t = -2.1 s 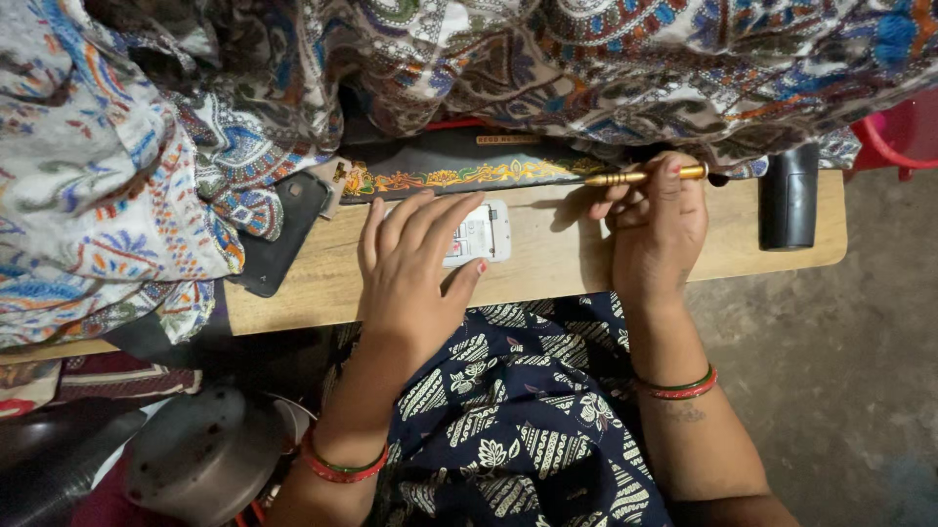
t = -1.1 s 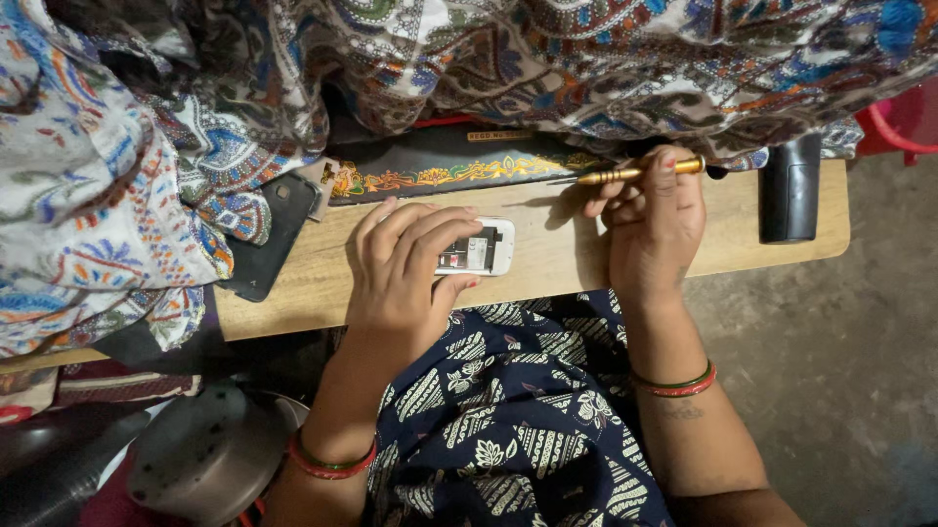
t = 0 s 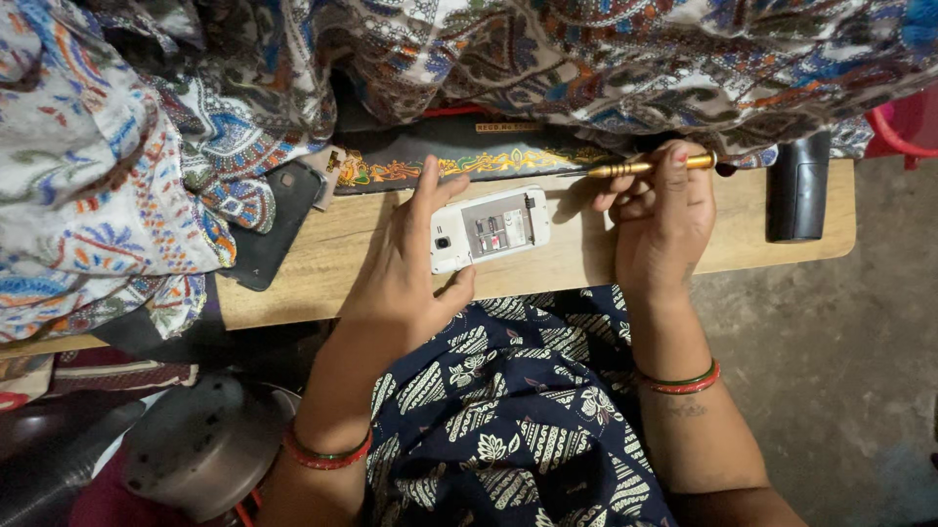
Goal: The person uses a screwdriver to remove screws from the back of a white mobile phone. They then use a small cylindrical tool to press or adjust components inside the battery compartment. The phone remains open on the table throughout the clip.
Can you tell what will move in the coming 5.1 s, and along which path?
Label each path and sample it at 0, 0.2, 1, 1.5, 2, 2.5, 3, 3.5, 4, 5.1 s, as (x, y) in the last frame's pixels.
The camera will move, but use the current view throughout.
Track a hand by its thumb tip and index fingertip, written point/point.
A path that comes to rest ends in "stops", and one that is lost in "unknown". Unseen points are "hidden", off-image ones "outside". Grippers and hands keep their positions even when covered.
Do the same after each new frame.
white mobile phone with open back: (488, 230) (494, 229) (493, 228) (494, 228) (490, 223) (489, 217) (489, 215) (488, 220) (500, 223) (507, 214)
gold precision screwdriver: (645, 167) (647, 166) (647, 166) (644, 167) (590, 185) (288, 288) (291, 262) (309, 251) (688, 187) (633, 203)
left hand: (477, 270)/(428, 162) (478, 272)/(432, 159) (479, 272)/(402, 147) (478, 273)/(411, 150) (479, 266)/(435, 166) (483, 262)/(480, 185) (487, 259)/(476, 181) (480, 262)/(476, 186) (484, 263)/(486, 174) (546, 247)/(516, 169)
right hand: (684, 152)/(658, 156) (688, 152)/(659, 157) (688, 151)/(659, 159) (687, 151)/(656, 156) (604, 192)/(592, 181) (289, 305)/(268, 274) (290, 280)/(276, 253) (329, 253)/(309, 238) (715, 189)/(685, 185) (648, 207)/(634, 199)

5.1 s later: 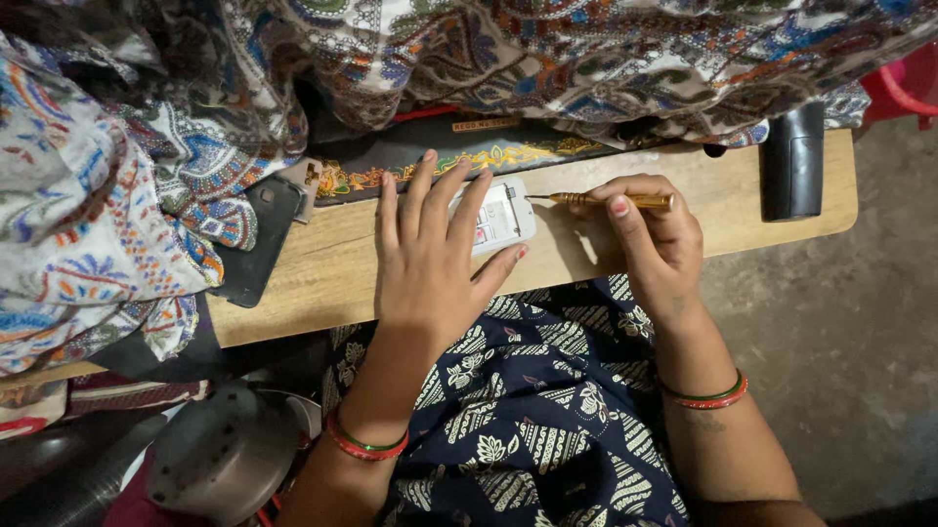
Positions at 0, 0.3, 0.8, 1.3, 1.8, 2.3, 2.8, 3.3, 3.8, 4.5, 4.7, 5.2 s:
gold precision screwdriver: (604, 199) (602, 199) (602, 199) (599, 202) (588, 197) (581, 186) (575, 163) (597, 171) (620, 168) (607, 173) (608, 174) (636, 163)
left hand: (521, 250)/(482, 176) (517, 250)/(483, 177) (517, 250)/(481, 177) (519, 251)/(497, 182) (515, 249)/(479, 172) (520, 250)/(484, 170) (497, 189)/(512, 158) (505, 196)/(520, 169) (523, 210)/(520, 179) (526, 207)/(530, 187) (530, 205)/(526, 191) (546, 197)/(537, 193)
right hand: (619, 202)/(605, 195) (618, 202)/(604, 194) (617, 202)/(603, 194) (611, 203)/(597, 197) (590, 202)/(591, 195) (560, 193)/(586, 184) (555, 163)/(594, 165) (596, 156)/(609, 165) (635, 153)/(629, 157) (618, 161)/(611, 164) (620, 158)/(613, 168) (657, 151)/(643, 157)

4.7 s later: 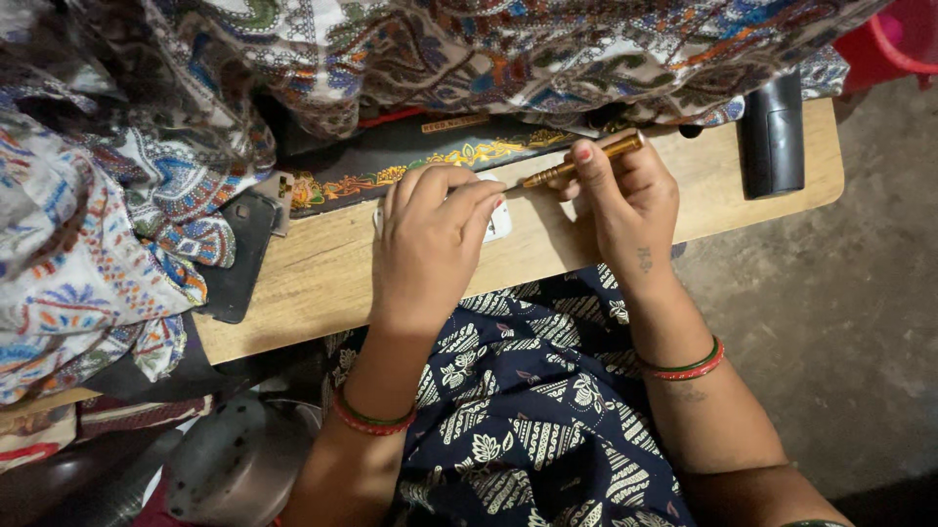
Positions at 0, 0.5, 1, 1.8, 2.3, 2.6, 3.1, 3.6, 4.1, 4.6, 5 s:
gold precision screwdriver: (577, 164) (604, 150) (609, 151) (578, 177) (574, 176) (573, 178) (572, 175) (575, 173) (585, 164) (575, 177) (571, 181)
left hand: (498, 203)/(494, 189) (513, 193)/(504, 190) (503, 199)/(499, 191) (483, 204)/(486, 185) (481, 205)/(484, 187) (484, 206)/(486, 188) (484, 209)/(484, 194) (478, 216)/(491, 193) (475, 222)/(492, 194) (464, 217)/(486, 190) (464, 217)/(486, 190)
right hand: (587, 147)/(583, 157) (624, 136)/(612, 143) (628, 133)/(617, 143) (584, 168)/(586, 170) (582, 170)/(584, 173) (579, 170)/(580, 172) (577, 168)/(579, 172) (578, 165)/(580, 167) (602, 151)/(595, 153) (588, 170)/(585, 170) (579, 172)/(579, 173)

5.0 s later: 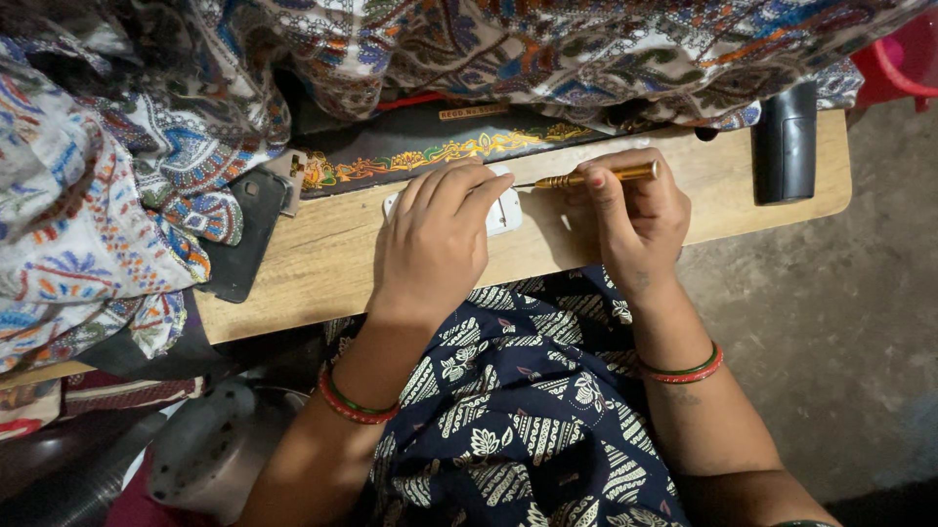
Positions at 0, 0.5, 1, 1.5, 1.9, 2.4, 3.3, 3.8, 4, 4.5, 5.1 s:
gold precision screwdriver: (589, 177) (586, 179) (571, 179) (583, 167) (581, 166) (582, 169) (581, 168) (552, 166) (537, 165) (524, 163) (523, 175)
left hand: (480, 206)/(505, 180) (483, 203)/(505, 180) (487, 207)/(507, 181) (479, 197)/(499, 168) (481, 195)/(500, 169) (478, 194)/(497, 169) (477, 194)/(496, 171) (480, 196)/(497, 168) (478, 196)/(495, 176) (493, 193)/(502, 163) (503, 198)/(507, 165)
right hand: (598, 168)/(597, 170) (594, 170)/(595, 174) (555, 167)/(576, 176) (578, 156)/(592, 164) (586, 151)/(599, 163) (581, 155)/(596, 163) (576, 155)/(592, 166) (529, 163)/(565, 171) (513, 162)/(559, 171) (521, 176)/(541, 143) (511, 180)/(545, 167)

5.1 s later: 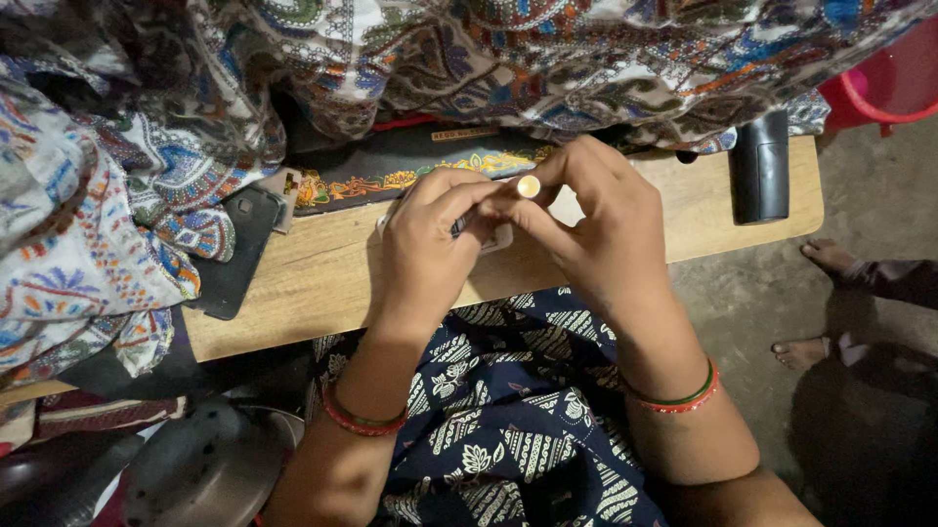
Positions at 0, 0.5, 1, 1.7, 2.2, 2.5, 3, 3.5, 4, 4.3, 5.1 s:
right hand: (502, 199)/(535, 186) (519, 197)/(540, 182) (522, 202)/(521, 171) (519, 194)/(538, 172) (523, 204)/(509, 160) (513, 195)/(541, 179) (518, 199)/(529, 174) (525, 206)/(522, 175) (520, 208)/(521, 167) (517, 204)/(530, 180) (509, 199)/(525, 174)

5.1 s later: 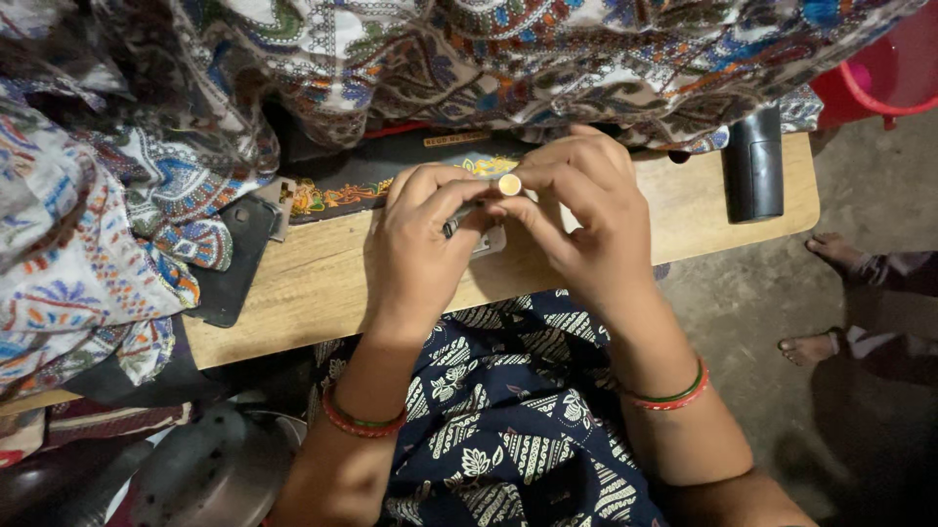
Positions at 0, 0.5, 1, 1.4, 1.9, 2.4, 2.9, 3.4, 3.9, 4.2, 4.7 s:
gold precision screwdriver: (501, 192) (506, 178) (599, 162) (611, 170) (270, 315) (258, 312) (263, 309) (501, 246) (582, 238) stops
left hand: (489, 211)/(488, 187) (487, 205)/(486, 193) (436, 197)/(472, 170) (448, 255)/(470, 231) (493, 264)/(467, 205) (488, 260)/(463, 201) (485, 259)/(465, 200) (478, 265)/(467, 205) (497, 258)/(474, 202) (497, 257)/(480, 207) (495, 258)/(498, 212)
right hand: (499, 204)/(514, 180) (502, 192)/(517, 173) (600, 148)/(618, 157) (627, 185)/(625, 172) (263, 332)/(261, 311) (248, 328)/(246, 307) (251, 324)/(249, 306) (527, 255)/(516, 245) (611, 239)/(597, 236) (604, 240)/(590, 237) (600, 240)/(589, 237)

